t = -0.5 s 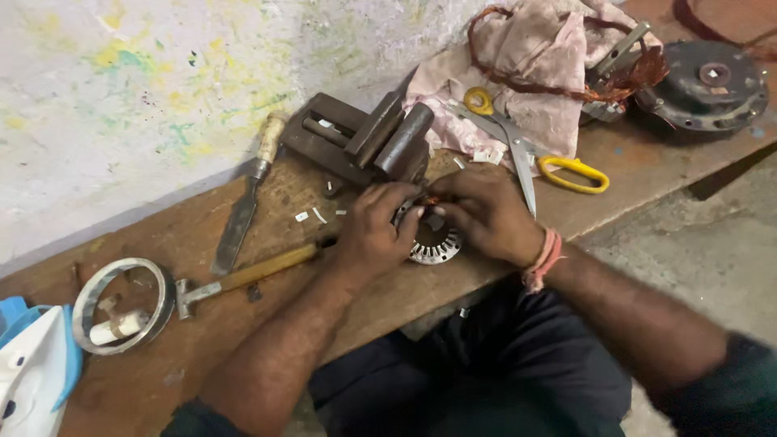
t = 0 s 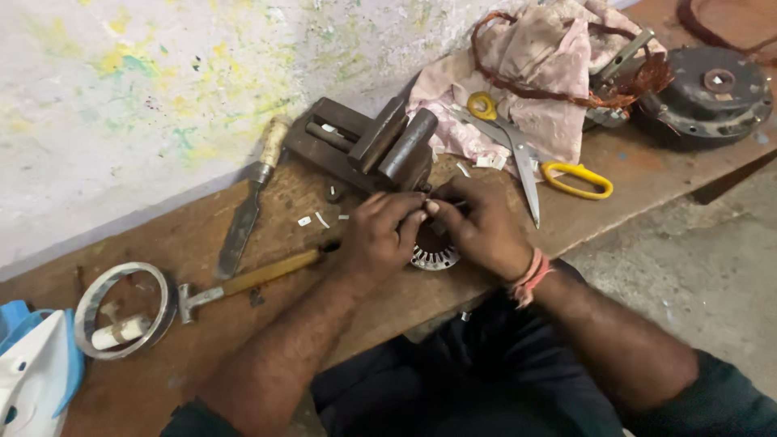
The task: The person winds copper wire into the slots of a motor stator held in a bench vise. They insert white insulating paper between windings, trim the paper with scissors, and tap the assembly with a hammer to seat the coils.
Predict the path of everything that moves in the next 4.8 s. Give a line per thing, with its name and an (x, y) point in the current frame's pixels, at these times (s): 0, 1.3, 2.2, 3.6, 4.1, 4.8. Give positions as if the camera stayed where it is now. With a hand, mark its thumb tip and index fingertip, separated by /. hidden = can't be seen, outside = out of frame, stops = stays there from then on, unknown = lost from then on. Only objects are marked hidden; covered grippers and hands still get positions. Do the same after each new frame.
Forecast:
round slotted motor stator with copper winding: (432, 238) (434, 238) (434, 238) (439, 222) stops
flat metal file with pale wooden handle: (253, 199) (255, 172) (521, 218) (515, 208) (503, 188) (502, 209)
left hand: (420, 213)/(421, 197) (254, 180)/(244, 167) (450, 222)/(429, 190) (463, 255)/(445, 222) (459, 256)/(457, 224) (458, 256)/(456, 226)
right hand: (432, 206)/(436, 202) (495, 186)/(482, 176) (500, 260)/(514, 189) (536, 218)/(492, 174) (521, 200)/(475, 159) (522, 208)/(476, 182)

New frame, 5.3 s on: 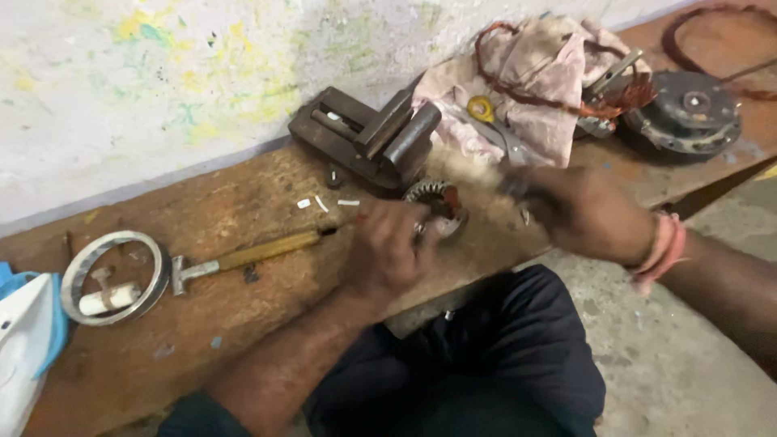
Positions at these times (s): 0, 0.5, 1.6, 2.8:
round slotted motor stator with copper winding: (435, 208) (432, 211) (462, 177) (463, 176)
flat metal file with pale wooden handle: (515, 186) (577, 213) (544, 244) (539, 240)
left hand: (436, 224)/(424, 208) (423, 210)/(396, 206) (473, 151)/(459, 146) (462, 146)/(454, 150)
right hand: (526, 202)/(498, 157) (577, 233)/(561, 198) (544, 274)/(544, 220) (548, 262)/(538, 213)

